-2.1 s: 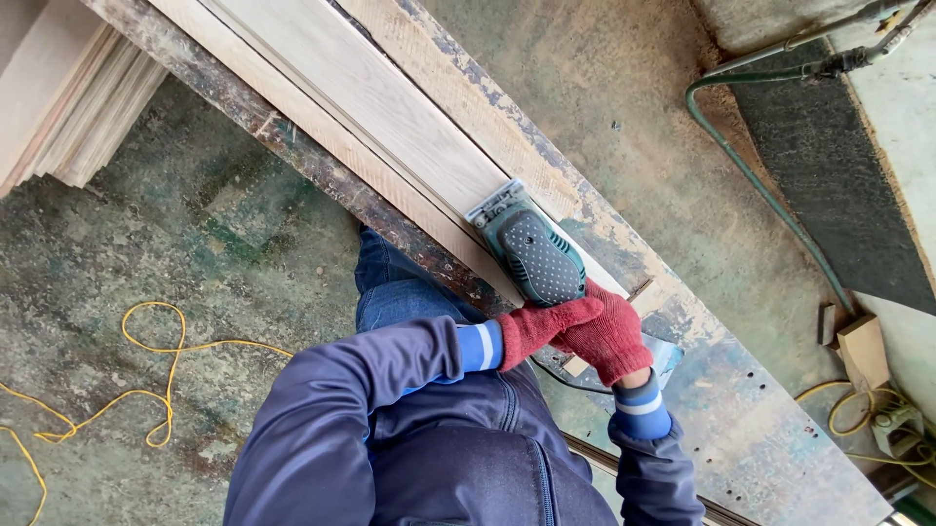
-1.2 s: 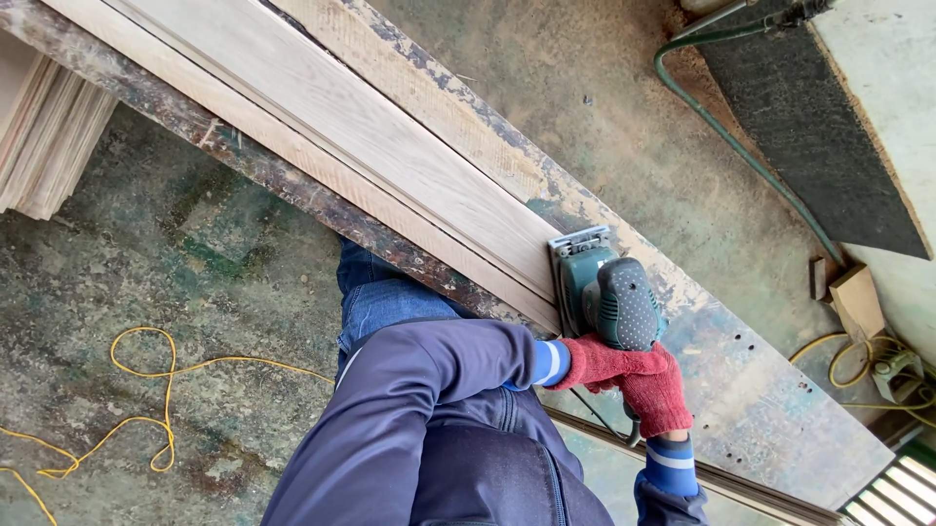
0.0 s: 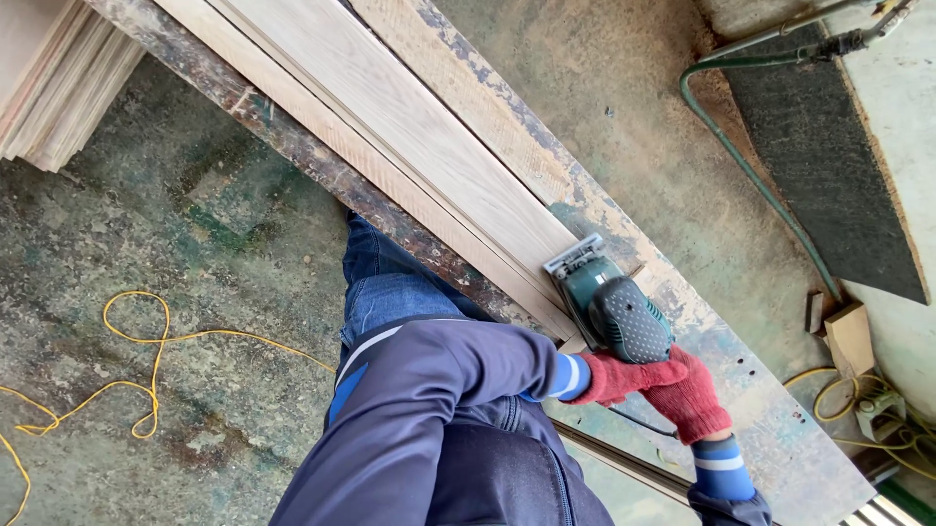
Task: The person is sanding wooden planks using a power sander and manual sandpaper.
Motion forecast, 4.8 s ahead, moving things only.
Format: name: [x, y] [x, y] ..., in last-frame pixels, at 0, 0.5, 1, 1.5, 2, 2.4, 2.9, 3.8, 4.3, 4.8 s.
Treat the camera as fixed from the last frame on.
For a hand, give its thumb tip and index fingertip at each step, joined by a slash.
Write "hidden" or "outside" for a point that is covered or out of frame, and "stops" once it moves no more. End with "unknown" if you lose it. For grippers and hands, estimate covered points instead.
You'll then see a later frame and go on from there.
teal power sander: [611, 304] [583, 290] [584, 290] [594, 299] [612, 305] [560, 271] [490, 204] [329, 84] outside outside
left hand: [685, 368]/[656, 366] [671, 348]/[640, 339] [661, 355]/[633, 360] [674, 364]/[639, 376] [663, 376]/[658, 374] [616, 334]/[599, 356] [533, 261]/[528, 293] [398, 133]/[399, 175] outside/[277, 46] outside
right hand: [633, 372]/[644, 361] [630, 349]/[633, 338] [628, 352]/[629, 339] [628, 363]/[634, 353] [636, 375]/[648, 362] [592, 343]/[605, 327] [520, 279]/[535, 266] [340, 136]/[364, 133] [206, 10]/[240, 12] outside

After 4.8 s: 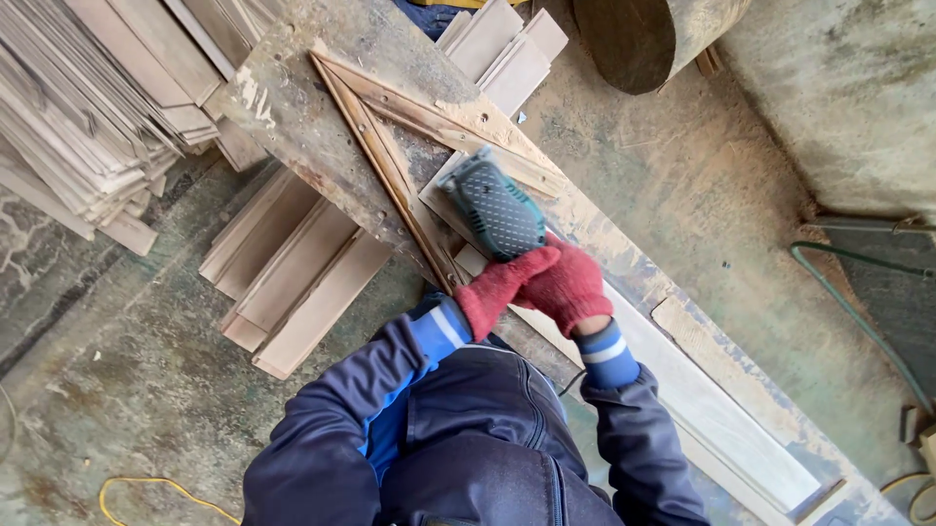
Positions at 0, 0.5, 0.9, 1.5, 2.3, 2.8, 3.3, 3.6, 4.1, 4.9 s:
teal power sander: [494, 209] [523, 222] [610, 312] [705, 396] [740, 457] [727, 425] [781, 486] [813, 516] outside outside
left hand: [562, 243]/[547, 248] [575, 282]/[570, 292] [672, 383]/[631, 362] [723, 475]/[690, 453] [750, 518]/[708, 501] [760, 519]/[711, 477] outside outside outside outside
right hand: [523, 262]/[530, 230] [551, 287]/[556, 263] [625, 373]/[620, 353] [675, 442]/[671, 427] [700, 487]/[689, 483] [710, 470]/[700, 471] outside outside outside outside

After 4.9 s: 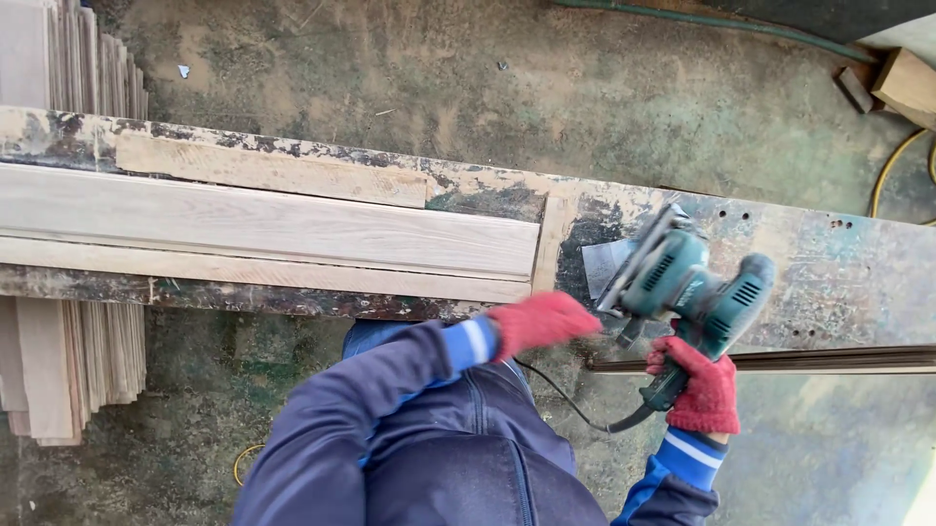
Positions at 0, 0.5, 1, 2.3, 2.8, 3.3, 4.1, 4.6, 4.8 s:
teal power sander: [687, 292] [711, 289] [706, 283] stops
small blue sandpaper piece: [605, 269] [605, 269] [605, 269] hidden [409, 222] [141, 230] outside outside outside
left hand: [543, 358]/[588, 319] [378, 272]/[379, 276] [375, 284]/[384, 280] [125, 451]/[143, 440] [181, 318]/[188, 315] outside outside outside outside
right hand: [665, 337]/[675, 335] [714, 337]/[691, 319] [623, 317]/[644, 293] unknown

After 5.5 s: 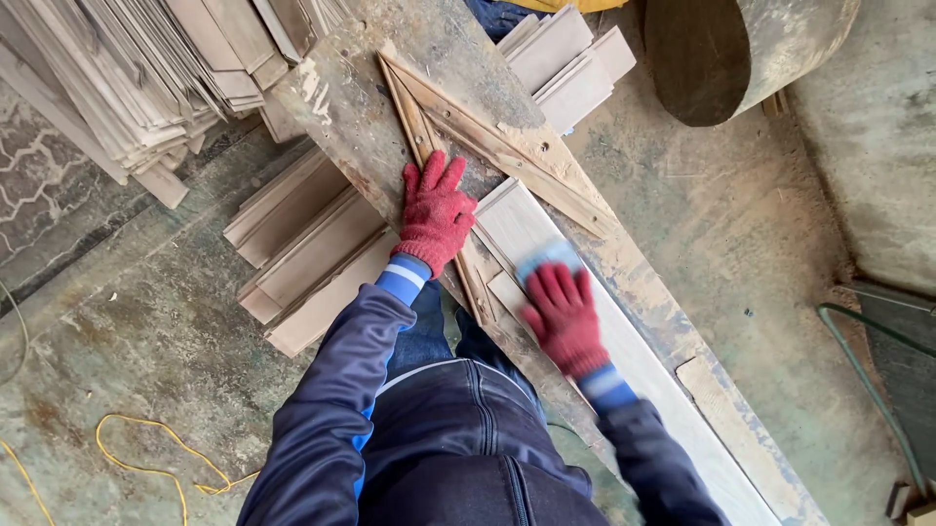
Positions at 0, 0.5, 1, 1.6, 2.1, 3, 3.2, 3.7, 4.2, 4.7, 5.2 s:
small blue sandpaper piece: [548, 266] [523, 213] [512, 199] [542, 204] [537, 248] [657, 402] [567, 283] [575, 290] [676, 401] [641, 358] [723, 445]
left hand: [473, 214]/[475, 206] [473, 218]/[468, 212] [475, 214]/[468, 206] [479, 216]/[471, 209] [477, 216]/[469, 210] [490, 234]/[478, 219] [491, 239]/[478, 223] [485, 235]/[474, 223] [483, 237]/[476, 215] [618, 313]/[638, 285] [634, 328]/[649, 292]
right hand: [516, 310]/[527, 273] [496, 256]/[504, 221] [478, 244]/[487, 210] [504, 246]/[516, 212] [502, 286]/[508, 257] [610, 385]/[647, 378] [522, 314]/[552, 284] [530, 312]/[554, 287] [627, 380]/[657, 371] [621, 354]/[634, 345] [696, 439]/[711, 428]

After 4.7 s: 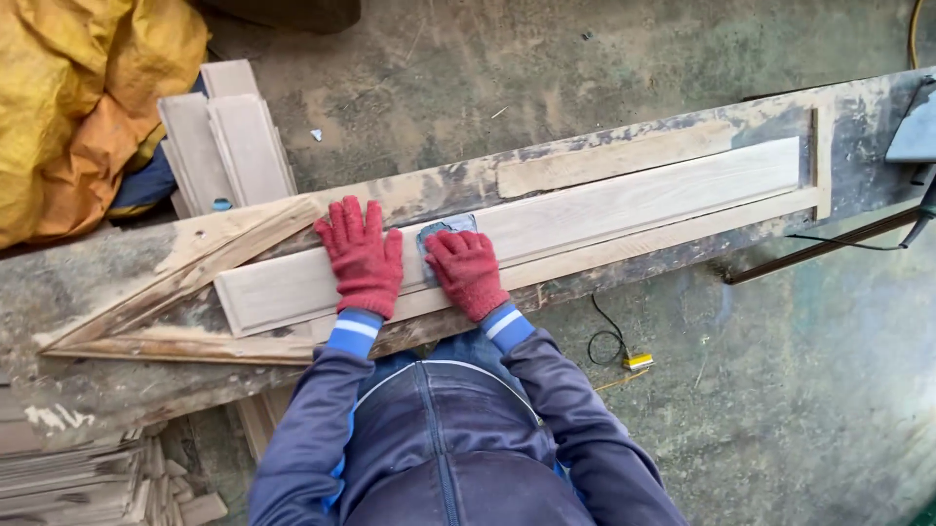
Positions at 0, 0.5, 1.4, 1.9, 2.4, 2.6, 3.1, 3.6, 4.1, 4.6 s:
small blue sandpaper piece: [448, 238] [615, 189] [540, 198] [549, 209] [630, 212] [597, 225] [650, 201] [623, 195] [569, 221] [551, 226]
left hand: [394, 235]/[372, 204] [416, 228]/[384, 197] [411, 222]/[382, 190] [412, 224]/[387, 189] [410, 222]/[386, 188] [412, 222]/[387, 187] [410, 220]/[382, 188] stops
right hand: [427, 257]/[430, 238] [593, 213]/[587, 194] [531, 236]/[504, 232] [540, 247]/[502, 246] [630, 201]/[627, 173] [571, 182]/[584, 141] [637, 160]/[665, 122] [603, 157]/[635, 112] [540, 186]/[554, 139] [526, 189]/[546, 141]

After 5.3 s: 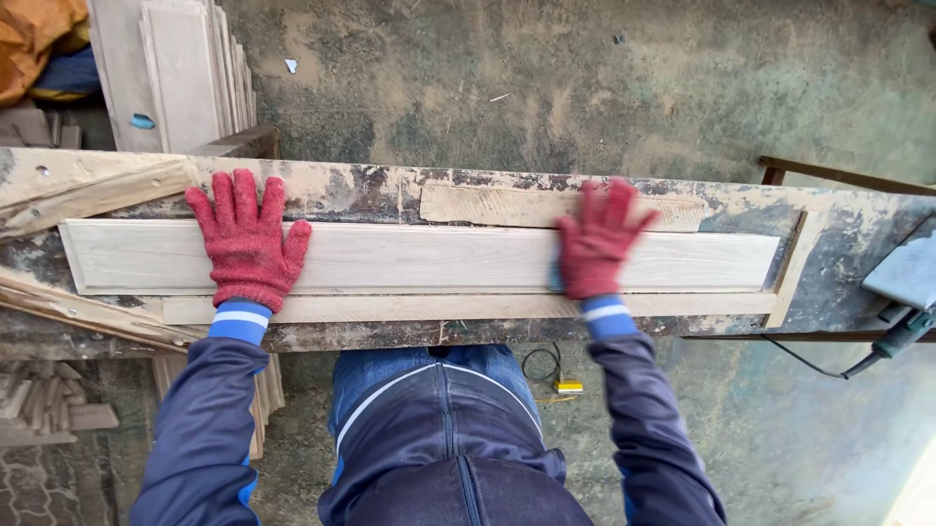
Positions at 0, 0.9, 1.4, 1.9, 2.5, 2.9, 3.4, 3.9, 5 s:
small blue sandpaper piece: [565, 269] [523, 291] [466, 296] [273, 275] [443, 269] [686, 252] [714, 235] [655, 246] [581, 262]
left hand: [308, 225]/[277, 182] [303, 235]/[276, 191] [114, 233]/[36, 201] [88, 236]/[18, 208] [368, 204]/[329, 165] [363, 203]/[323, 168] [362, 211]/[327, 179] [364, 201]/[333, 168] [368, 201]/[337, 167]
right hand: [549, 221]/[582, 183] [534, 228]/[581, 207] [474, 248]/[518, 232] [255, 222]/[260, 178] [423, 222]/[443, 178] [704, 202]/[747, 188] [726, 182]/[778, 167] [668, 204]/[698, 170] [552, 216]/[594, 174]

